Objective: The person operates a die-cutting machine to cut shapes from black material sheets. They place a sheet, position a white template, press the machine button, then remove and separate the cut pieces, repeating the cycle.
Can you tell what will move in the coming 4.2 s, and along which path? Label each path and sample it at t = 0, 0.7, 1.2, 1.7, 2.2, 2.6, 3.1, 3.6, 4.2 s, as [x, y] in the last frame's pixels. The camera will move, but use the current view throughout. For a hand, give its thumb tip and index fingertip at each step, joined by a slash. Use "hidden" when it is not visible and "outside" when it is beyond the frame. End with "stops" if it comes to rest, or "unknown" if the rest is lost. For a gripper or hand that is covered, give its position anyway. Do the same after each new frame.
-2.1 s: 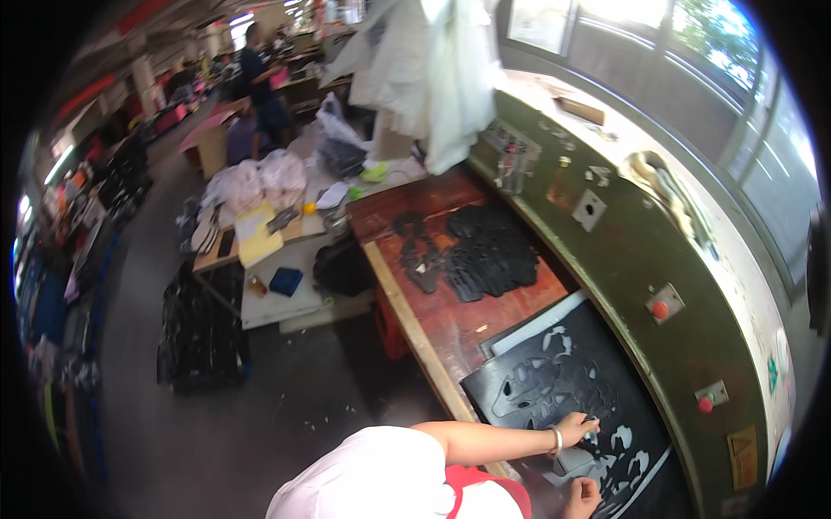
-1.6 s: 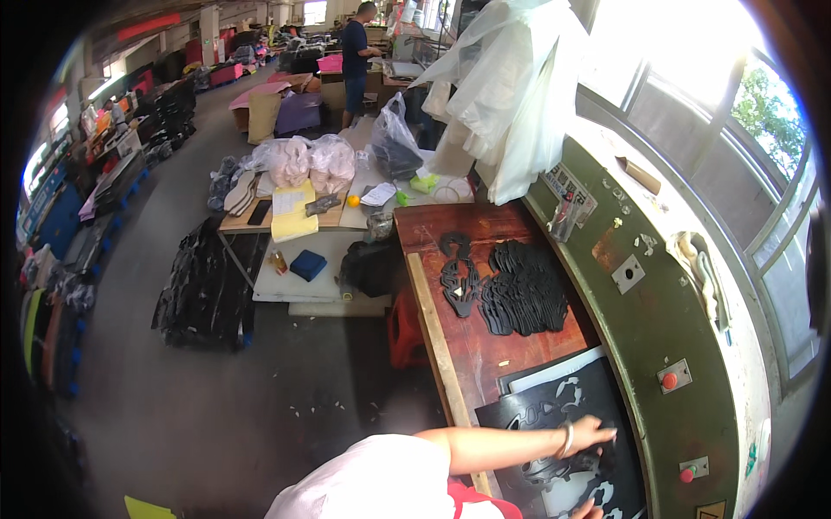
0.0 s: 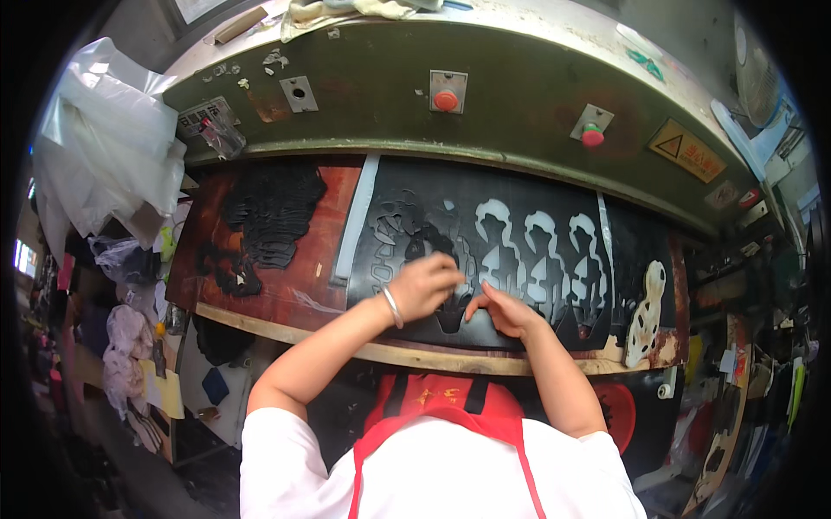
bunch of black cut pieces: [439, 266] [421, 231] [411, 222] [299, 88] [407, 258] [411, 251] [361, 223] [392, 235] [157, 165]
left hand: [450, 284]/[461, 273] [390, 209]/[406, 208] [380, 192]/[392, 196] [286, 50]/[299, 49] [400, 339]/[408, 324] [388, 259]/[393, 258] [326, 215]/[344, 215] [381, 240]/[393, 242] [117, 118]/[134, 117]
right hand: [485, 282]/[471, 313] [476, 305]/[490, 299] [487, 282]/[485, 293] [440, 326]/[453, 324] [431, 324]/[431, 330] [420, 327]/[439, 333] [403, 285]/[419, 281] [414, 265]/[419, 276] [452, 280]/[465, 294]

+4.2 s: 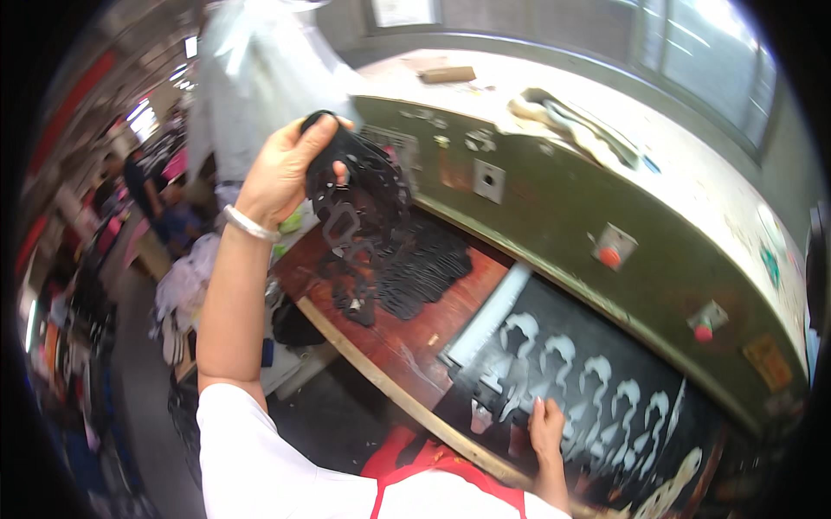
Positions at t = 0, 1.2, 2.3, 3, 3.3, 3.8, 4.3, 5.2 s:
bunch of black cut pieces: [357, 195] [153, 367] [143, 313] [160, 327] [162, 335] [179, 334] [222, 316] [274, 311]
left hand: [332, 122]/[347, 130] [117, 352]/[125, 347] [125, 303]/[134, 300] [145, 343]/[144, 340] [148, 351]/[148, 349] [161, 343]/[160, 341] [203, 274]/[209, 274] [207, 280]/[209, 283]
right hand: [535, 402]/[538, 417] [194, 397]/[192, 386] [182, 337]/[172, 294] [188, 324]/[175, 315] [193, 325]/[183, 312] [205, 326]/[203, 319] [245, 346]/[242, 334] [331, 325]/[339, 316]

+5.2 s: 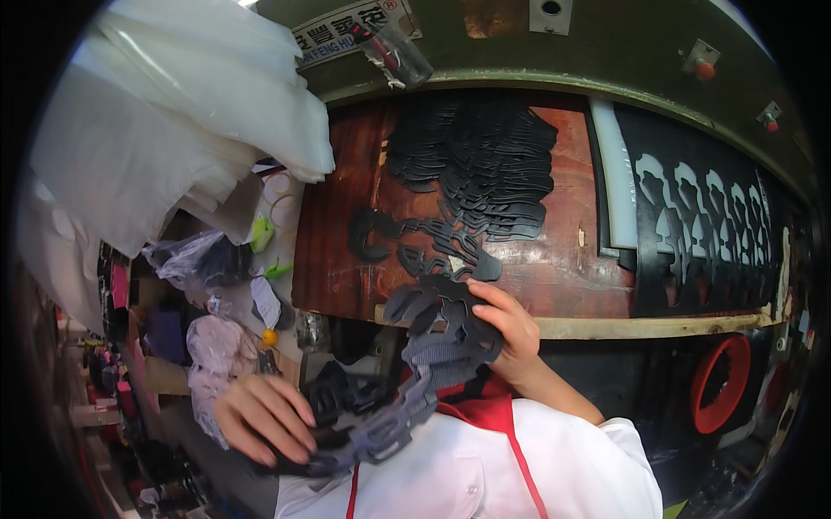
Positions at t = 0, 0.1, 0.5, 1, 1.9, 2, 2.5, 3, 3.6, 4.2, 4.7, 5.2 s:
bunch of black cut pieces: [396, 389] [403, 392] [303, 407] [286, 346] [368, 337] [386, 322] [400, 384] [497, 373] [577, 317] [581, 330] [551, 349] [559, 450]
left hand: [260, 448]/[270, 453] [266, 455]/[277, 461] [204, 403]/[213, 409] [189, 348]/[197, 332] [181, 285]/[199, 286] [177, 275]/[199, 271] [237, 373]/[241, 381] [324, 236]/[352, 229] [470, 173]/[482, 173] [504, 218]/[520, 223] [455, 241]/[474, 249] [487, 341]/[481, 345]
right hand: [465, 325]/[475, 304] [467, 327]/[482, 305] [430, 363]/[402, 338] [408, 359]/[403, 329] [400, 354]/[410, 351] [407, 338]/[414, 330] [507, 365]/[529, 363] [496, 370]/[502, 360] [611, 396]/[620, 371] [642, 396]/[628, 361] [579, 413]/[606, 404] [599, 476]/[610, 484]

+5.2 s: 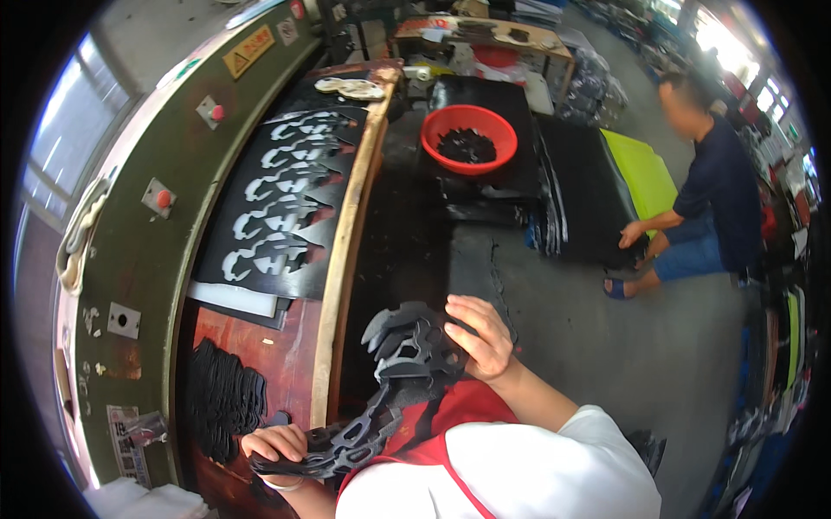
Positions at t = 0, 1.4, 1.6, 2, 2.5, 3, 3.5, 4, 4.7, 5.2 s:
red plastic basket of scraps: [467, 139] [467, 139] [467, 139] [467, 139] [463, 152] [459, 154] [434, 221] [453, 209] [418, 212] [438, 210]
left hand: [257, 456]/[273, 457] outside [222, 490]/[216, 490] [277, 448]/[251, 434] [306, 250]/[288, 242] [315, 238]/[300, 233] [339, 227]/[323, 222] [331, 226]/[320, 218] stops
right hand: [448, 335]/[451, 324] [477, 257]/[475, 250] [507, 240]/[513, 236] [497, 201]/[505, 202] [495, 186]/[497, 197] [483, 189]/[484, 189] [473, 247]/[473, 245] [484, 229]/[485, 230] [451, 223]/[453, 224] [468, 222]/[474, 223]

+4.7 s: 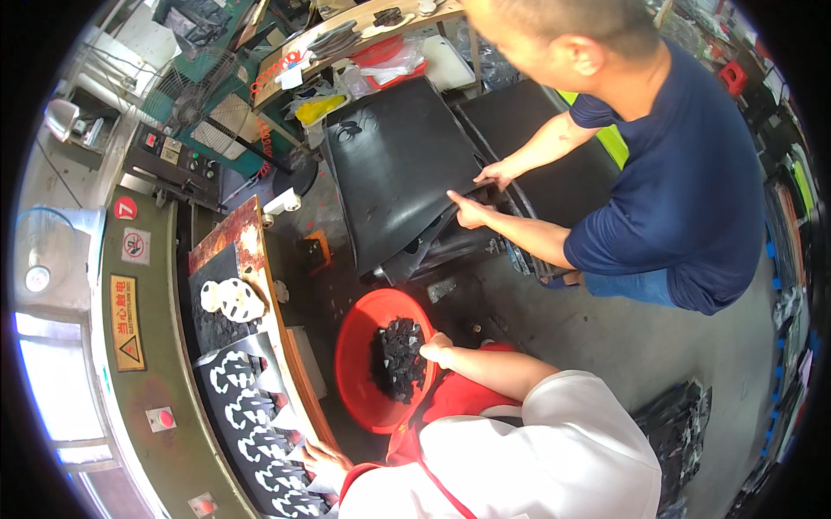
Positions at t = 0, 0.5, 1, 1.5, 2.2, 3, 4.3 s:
red plastic basket of scraps: [386, 361] [403, 347] [445, 325] [465, 308] [401, 184] [388, 174] [366, 173]
left hand: [316, 445]/[305, 444] [321, 441]/[308, 440] [334, 425]/[306, 424] [332, 426]/[304, 421] [341, 449]/[314, 451] [338, 460]/[311, 465] [358, 458]/[324, 452]
right hand: [424, 351]/[426, 342] [440, 342]/[447, 329] [482, 334]/[492, 325] [501, 332]/[506, 324] [437, 211]/[447, 202] [432, 222]/[434, 209] [387, 175]/[394, 178]

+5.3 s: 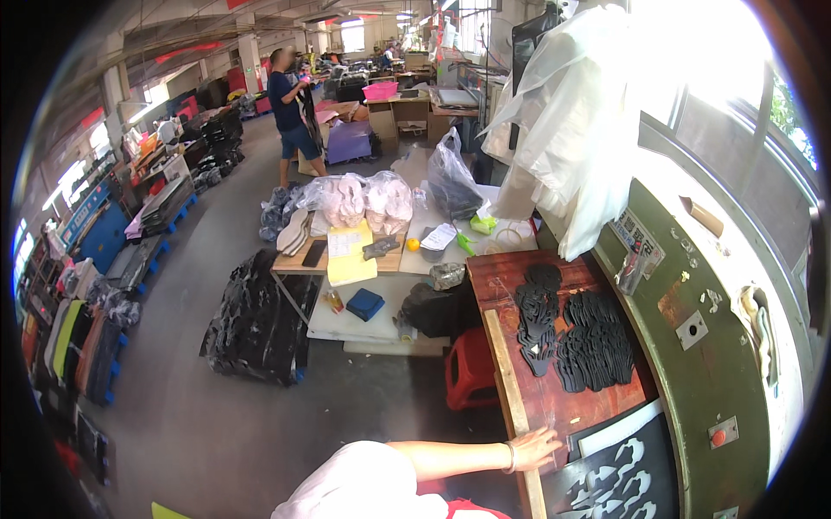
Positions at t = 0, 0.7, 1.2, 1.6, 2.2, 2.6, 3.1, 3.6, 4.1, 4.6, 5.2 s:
black material sheet with cutouts: [613, 477] [600, 518] outside outside stops
white cutting die template: hidden hidden hidden hidden hidden hidden hidden [632, 456] [638, 449] [663, 437] [663, 437]
red wooden sliding table: [584, 405] [584, 405] [584, 405] [584, 405] [584, 405] [584, 405] [584, 405] [584, 405] [584, 405] [617, 386] [617, 386]
left hand: [548, 459]/[560, 444] [545, 472]/[550, 456] [537, 451]/[529, 457] [549, 426]/[549, 429] [560, 418]/[572, 405] [558, 420]/[570, 407] [568, 445]/[569, 431] [578, 453]/[588, 439] [600, 437]/[611, 426] [607, 433]/[596, 430] [620, 435]/[609, 433]

